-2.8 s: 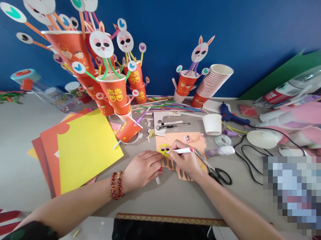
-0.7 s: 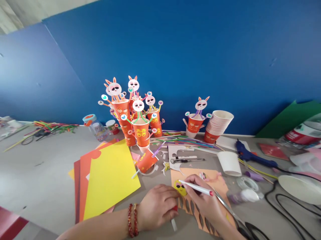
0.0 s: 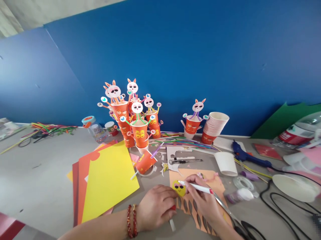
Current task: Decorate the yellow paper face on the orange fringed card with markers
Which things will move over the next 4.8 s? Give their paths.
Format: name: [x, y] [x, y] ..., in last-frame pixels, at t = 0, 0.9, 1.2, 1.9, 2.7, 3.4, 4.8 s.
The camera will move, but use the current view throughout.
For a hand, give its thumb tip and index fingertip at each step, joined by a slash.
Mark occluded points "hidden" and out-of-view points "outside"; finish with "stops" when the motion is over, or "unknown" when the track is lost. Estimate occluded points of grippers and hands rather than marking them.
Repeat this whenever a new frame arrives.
white marker with red end: [196, 187] [195, 187] [195, 187] [194, 186] [208, 198] [205, 201] [230, 230]
red paper cup bunny puppet with orange straws: [120, 111] [120, 111] [121, 110] [112, 101] [183, 203] [180, 204] [190, 227]
left hand: [178, 212]/[178, 209] [118, 124]/[122, 121] [115, 106]/[117, 102] [103, 95]/[104, 94] [177, 194]/[185, 193] [179, 201]/[175, 183] [196, 239]/[183, 201]
right hand: [186, 181]/[186, 188] [185, 182]/[185, 188] [185, 181]/[186, 188] [185, 181]/[185, 187] [191, 206]/[192, 175] [189, 203]/[188, 179] [212, 207]/[208, 207]

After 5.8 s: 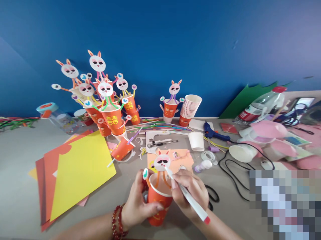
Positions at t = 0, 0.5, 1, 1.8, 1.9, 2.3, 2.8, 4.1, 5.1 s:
white marker with red end: [187, 195] [186, 193] [187, 193] [188, 193] [187, 192] [193, 200] [187, 196] [184, 194] [188, 198]

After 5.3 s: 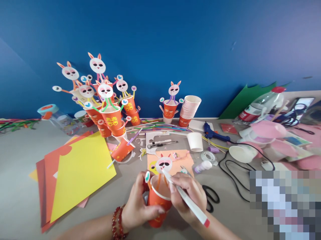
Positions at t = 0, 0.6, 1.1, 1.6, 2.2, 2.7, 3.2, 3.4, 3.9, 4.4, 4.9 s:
white marker with red end: [185, 197] [184, 195] [183, 194] [183, 194] [185, 197] [197, 201] [197, 194] [204, 194] [198, 189] [190, 178] [187, 176]
red paper cup bunny puppet with orange straws: [160, 200] [160, 200] [160, 200] [160, 200] [160, 200] [159, 198] [154, 189] [152, 185] [39, 95] [60, 85] [76, 93]
left hand: [163, 214]/[155, 181] [164, 214]/[155, 182] [164, 214]/[156, 182] [164, 214]/[156, 182] [163, 212]/[155, 181] [156, 204]/[153, 173] [151, 188]/[148, 163] [150, 183]/[145, 158] [41, 93]/[23, 97] [65, 85]/[47, 86] [79, 91]/[65, 92]
right hand: [175, 183]/[171, 183] [174, 183]/[171, 184] [174, 182]/[170, 186] [174, 181]/[170, 184] [175, 183]/[171, 184] [185, 194]/[185, 185] [183, 183]/[178, 179] [196, 194]/[186, 175] [189, 190]/[182, 172] [184, 179]/[174, 166] [182, 179]/[173, 166]

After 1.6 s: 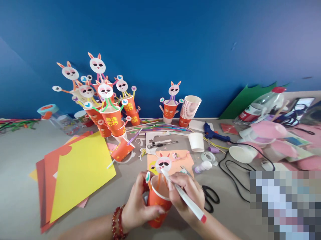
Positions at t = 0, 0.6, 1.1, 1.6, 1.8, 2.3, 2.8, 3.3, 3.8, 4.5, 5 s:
white marker with red end: [183, 195] [185, 197] [197, 202] [197, 194] [204, 195] [198, 190] [190, 178] [187, 176] [187, 177] [186, 181] [187, 184]
red paper cup bunny puppet with orange straws: [160, 200] [160, 200] [159, 198] [154, 188] [152, 184] [45, 96] [63, 86] [78, 93] [83, 95] stops
left hand: [164, 214]/[156, 182] [163, 212]/[155, 182] [156, 205]/[153, 173] [151, 188]/[148, 163] [150, 183]/[145, 158] [41, 93]/[23, 97] [65, 85]/[47, 86] [79, 91]/[65, 92] [80, 94]/[73, 97] [61, 111]/[63, 117] [145, 170]/[148, 170]
right hand: [174, 181]/[170, 184] [175, 184]/[171, 184] [185, 195]/[185, 185] [183, 183]/[178, 179] [196, 194]/[186, 175] [189, 190]/[182, 173] [184, 180]/[174, 166] [182, 180]/[173, 166] [182, 180]/[173, 167] [182, 182]/[172, 167] [178, 176]/[175, 181]

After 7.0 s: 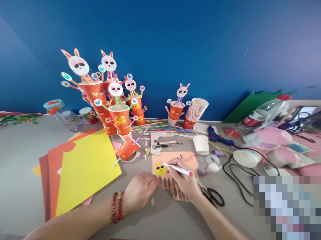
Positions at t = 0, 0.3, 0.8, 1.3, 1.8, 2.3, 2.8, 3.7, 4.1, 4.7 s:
left hand: [157, 186]/[160, 186] [153, 183]/[161, 178] [155, 184]/[161, 181] stops

